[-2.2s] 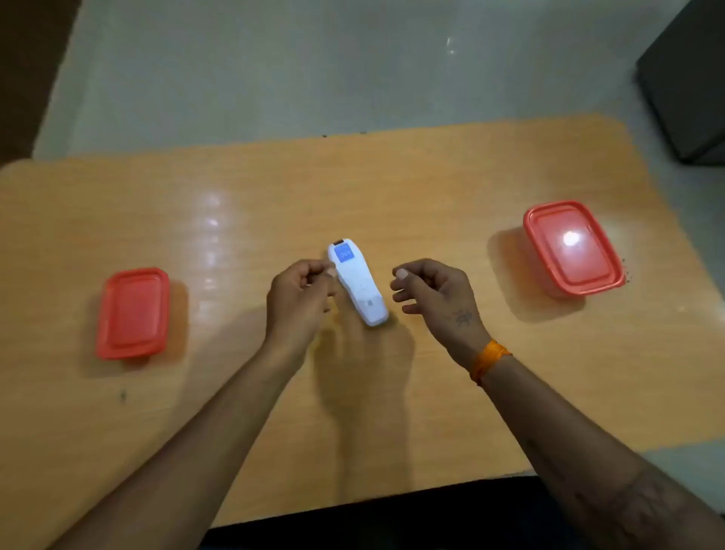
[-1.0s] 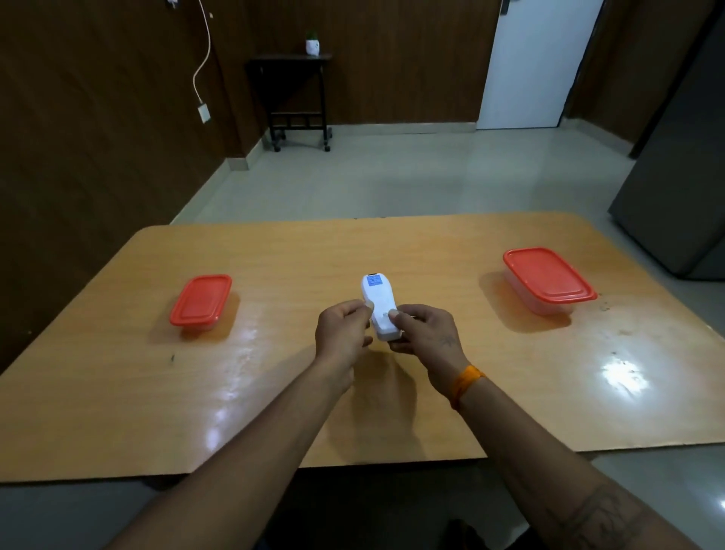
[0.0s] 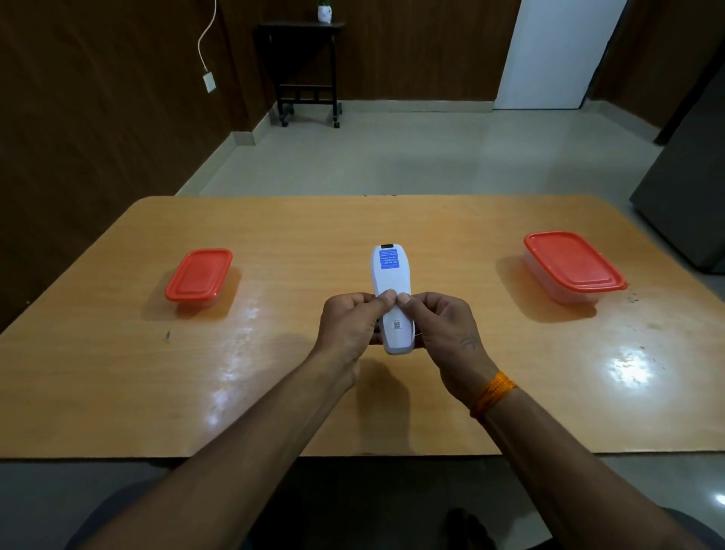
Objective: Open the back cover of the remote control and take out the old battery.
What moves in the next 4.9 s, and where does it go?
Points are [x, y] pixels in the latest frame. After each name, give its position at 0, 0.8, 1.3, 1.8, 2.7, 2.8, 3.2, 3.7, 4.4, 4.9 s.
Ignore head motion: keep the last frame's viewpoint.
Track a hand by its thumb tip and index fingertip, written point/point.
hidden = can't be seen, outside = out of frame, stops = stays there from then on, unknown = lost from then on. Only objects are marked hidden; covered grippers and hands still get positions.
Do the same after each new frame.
white remote control: [393, 297] [383, 302] [379, 324] [374, 330] stops
white battery cover: [397, 327] [394, 324] [421, 310] [427, 327] hidden hidden hidden hidden hidden hidden
blue battery: hidden hidden [385, 341] [376, 344] [375, 348] [375, 348] [374, 350] [361, 326] stops
left hand: [391, 293]/[392, 304] [381, 301]/[379, 308] [376, 316]/[372, 317] [374, 321]/[358, 331] [372, 337]/[371, 331] [372, 336]/[370, 331] [377, 337]/[370, 328] [362, 337]/[368, 317] stops
right hand: [402, 295]/[395, 312] [374, 327]/[400, 313] [409, 312]/[434, 301] [413, 329]/[439, 327] [386, 333]/[381, 322] [386, 332]/[381, 321] [389, 332]/[382, 322] [384, 342]/[384, 325] [377, 341]/[375, 325] [384, 337]/[397, 332]

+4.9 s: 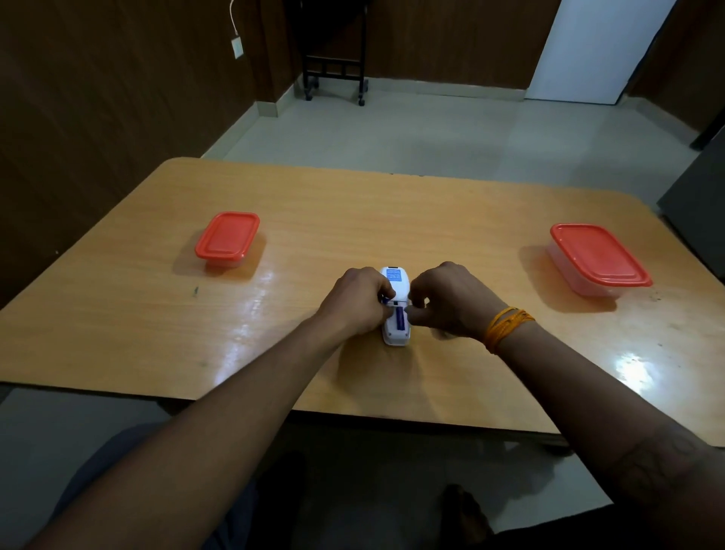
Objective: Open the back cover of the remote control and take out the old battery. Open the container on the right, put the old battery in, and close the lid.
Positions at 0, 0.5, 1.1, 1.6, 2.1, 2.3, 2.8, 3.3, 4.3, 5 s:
blue battery: [384, 299] [384, 299] [382, 296] [382, 298] [383, 298] [409, 298] [490, 340] [491, 339] hidden [488, 347]
blue battery: [400, 319] [399, 317] [400, 316] [401, 316] [403, 316] [431, 312] [504, 345] [505, 344] [515, 354] [515, 354]
large clear plastic container: [591, 276] [591, 276] [591, 276] [591, 276] [591, 276] [591, 276] [591, 276] [591, 276] [593, 275] [538, 279]
large red lid: [599, 255] [599, 255] [599, 255] [599, 255] [599, 255] [599, 255] [599, 255] [599, 255] [603, 253] [551, 253]
left hand: [387, 307]/[390, 292] [386, 308]/[393, 302] [378, 306]/[391, 310] [382, 306]/[390, 295] [388, 310]/[390, 290] [407, 308]/[407, 295] [490, 345]/[486, 335] [492, 336]/[481, 327] [616, 281]/[568, 259] [571, 291]/[511, 245]
right hand: [406, 311]/[418, 307] [397, 317]/[394, 301] [398, 319]/[393, 306] [397, 328]/[390, 325] [399, 319]/[409, 315] [439, 319]/[444, 329] [501, 352]/[514, 361] [498, 344]/[514, 355] [612, 304]/[644, 277] [572, 276]/[575, 265]

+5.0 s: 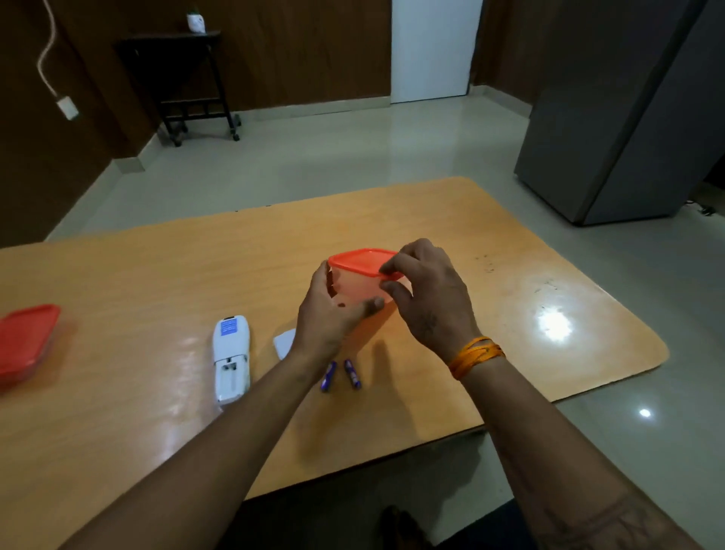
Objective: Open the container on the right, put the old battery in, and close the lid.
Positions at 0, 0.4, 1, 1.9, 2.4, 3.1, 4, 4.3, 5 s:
blue battery: [328, 376] [328, 376] [328, 376] hidden hidden [330, 371] [345, 276] [345, 279] [347, 287]
blue battery: [352, 374] [352, 374] [352, 374] [352, 374] [352, 374] [351, 375] [364, 261] [368, 276] [373, 284]
large clear plastic container: [362, 290] [335, 311] [341, 303] [360, 278] [366, 278] [359, 284] stops
large red lid: [366, 262] [336, 285] [351, 262] [460, 256] [440, 325] [424, 333] stops
left hand: [385, 297]/[336, 262] [358, 316]/[300, 279] [362, 325]/[305, 276] [383, 310]/[324, 285] [382, 314]/[307, 277] [332, 369]/[317, 376] [342, 283]/[334, 289] [341, 284]/[338, 281] [398, 306]/[387, 290]
right hand: [387, 280]/[388, 268] [342, 311]/[340, 289] [367, 276]/[364, 253] [487, 255]/[492, 250] [461, 310]/[470, 325] [349, 362]/[371, 363] [365, 272]/[382, 278] [377, 275]/[386, 270] [425, 284]/[432, 291]

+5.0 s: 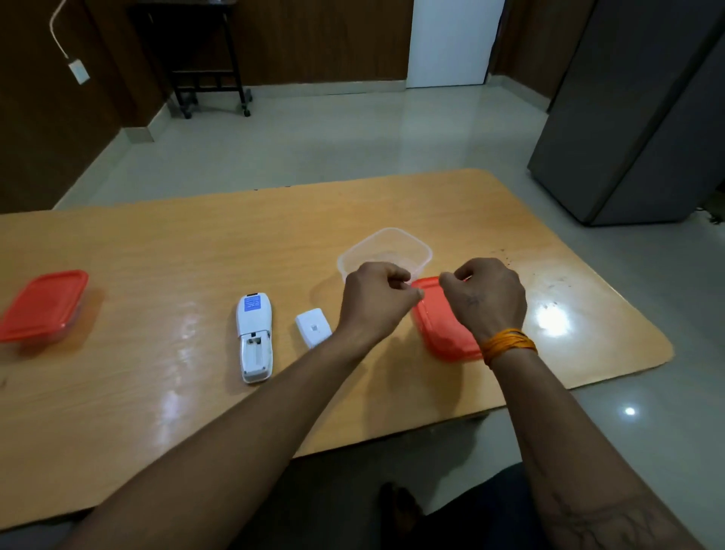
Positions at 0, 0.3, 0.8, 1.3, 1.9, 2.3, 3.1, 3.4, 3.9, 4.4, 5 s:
large clear plastic container: [384, 256] [384, 256] [384, 256] [384, 256] [384, 256] [384, 256] [376, 281] [373, 276] hidden hidden hidden
large red lid: [446, 319] [455, 319] [468, 310] [401, 252] [387, 251] [388, 257] [380, 259] [373, 252] [373, 259] [363, 273] [372, 293]
left hand: [420, 293]/[409, 277] [455, 336]/[427, 307] [457, 313]/[435, 304] [373, 230]/[368, 242] [348, 244]/[351, 238] [353, 249]/[356, 243] [346, 253]/[343, 263] [340, 239]/[341, 260] [339, 233]/[346, 277] [325, 224]/[342, 273] [354, 216]/[353, 272]
right hand: [447, 273]/[452, 281] [468, 305]/[490, 317] [492, 284]/[497, 304] [428, 266]/[425, 255] [418, 258]/[438, 252] [414, 263]/[431, 258] [404, 256]/[410, 262] [396, 237]/[408, 252] [405, 229]/[398, 258] [408, 231]/[381, 280] [410, 227]/[402, 281]

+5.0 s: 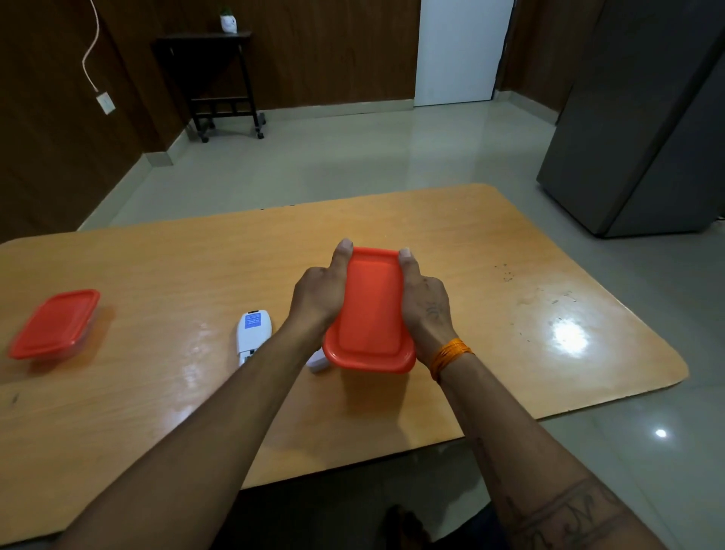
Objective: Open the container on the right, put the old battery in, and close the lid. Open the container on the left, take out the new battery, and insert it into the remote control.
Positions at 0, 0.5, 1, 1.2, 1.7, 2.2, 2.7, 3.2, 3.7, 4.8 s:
large clear plastic container: hidden hidden [427, 277] [447, 254] [482, 206] [479, 197] stops
large red lid: [370, 310] [395, 303] [425, 254] [445, 233] [482, 190] [479, 181] stops
small clear plastic container: [59, 339] [59, 339] [59, 339] [59, 339] [59, 339] [59, 339] [59, 339] [59, 339] [59, 339] [34, 381]
small red lid: [54, 323] [54, 323] [54, 323] [54, 323] [54, 323] [54, 323] [54, 323] [54, 323] [54, 323] [89, 343]
left hand: [348, 234]/[349, 289] [364, 290]/[359, 304] [403, 257]/[404, 267] [436, 246]/[435, 239] [481, 203]/[470, 200] [474, 194]/[455, 200] [404, 217]/[411, 225] [193, 289]/[215, 290] outside [76, 391]/[41, 345]
right hand: [403, 244]/[398, 298] [442, 249]/[433, 286] [464, 259]/[459, 261] [481, 239]/[476, 237] [509, 192]/[505, 197] [521, 199]/[516, 214] [457, 226]/[444, 235] [263, 279]/[247, 287] [71, 358]/[72, 350] [84, 374]/[88, 345]

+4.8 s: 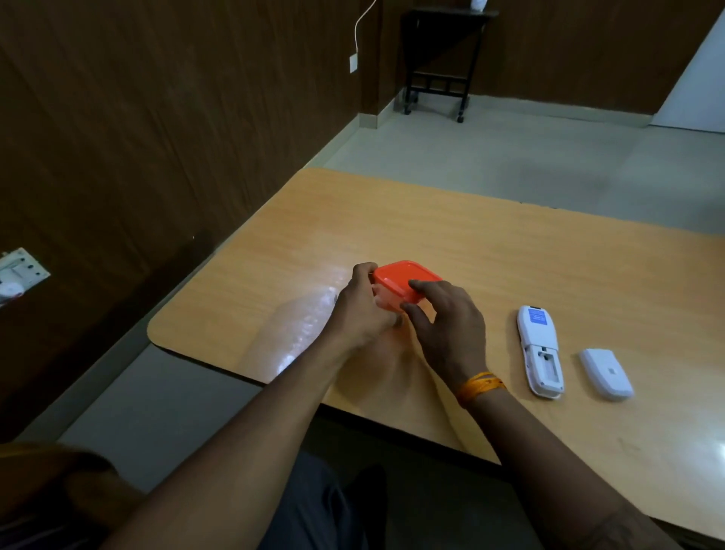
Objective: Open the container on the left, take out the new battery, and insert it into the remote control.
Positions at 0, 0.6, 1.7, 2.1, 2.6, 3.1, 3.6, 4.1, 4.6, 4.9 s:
small red lid: [406, 279] [417, 292] [474, 294] [451, 346] [446, 356] stops
red battery: hidden hidden [408, 297] [413, 295] [413, 295] [442, 295] [475, 294] [555, 353] [546, 363] [543, 367]
left hand: [401, 317]/[375, 266] [425, 314]/[401, 283] [395, 322]/[365, 283] [396, 324]/[354, 283] [397, 326]/[351, 279] [397, 326]/[351, 277] [450, 330]/[404, 255] [547, 408]/[509, 333] [567, 390]/[517, 339] [552, 387]/[516, 340]
right hand: [408, 305]/[415, 282] [419, 300]/[422, 293] [506, 259]/[494, 276] [473, 304]/[470, 317] [429, 293]/[437, 285] [412, 290]/[407, 284] [476, 281]/[477, 278] [559, 342]/[563, 338] [548, 357]/[552, 354] [548, 358]/[550, 347]

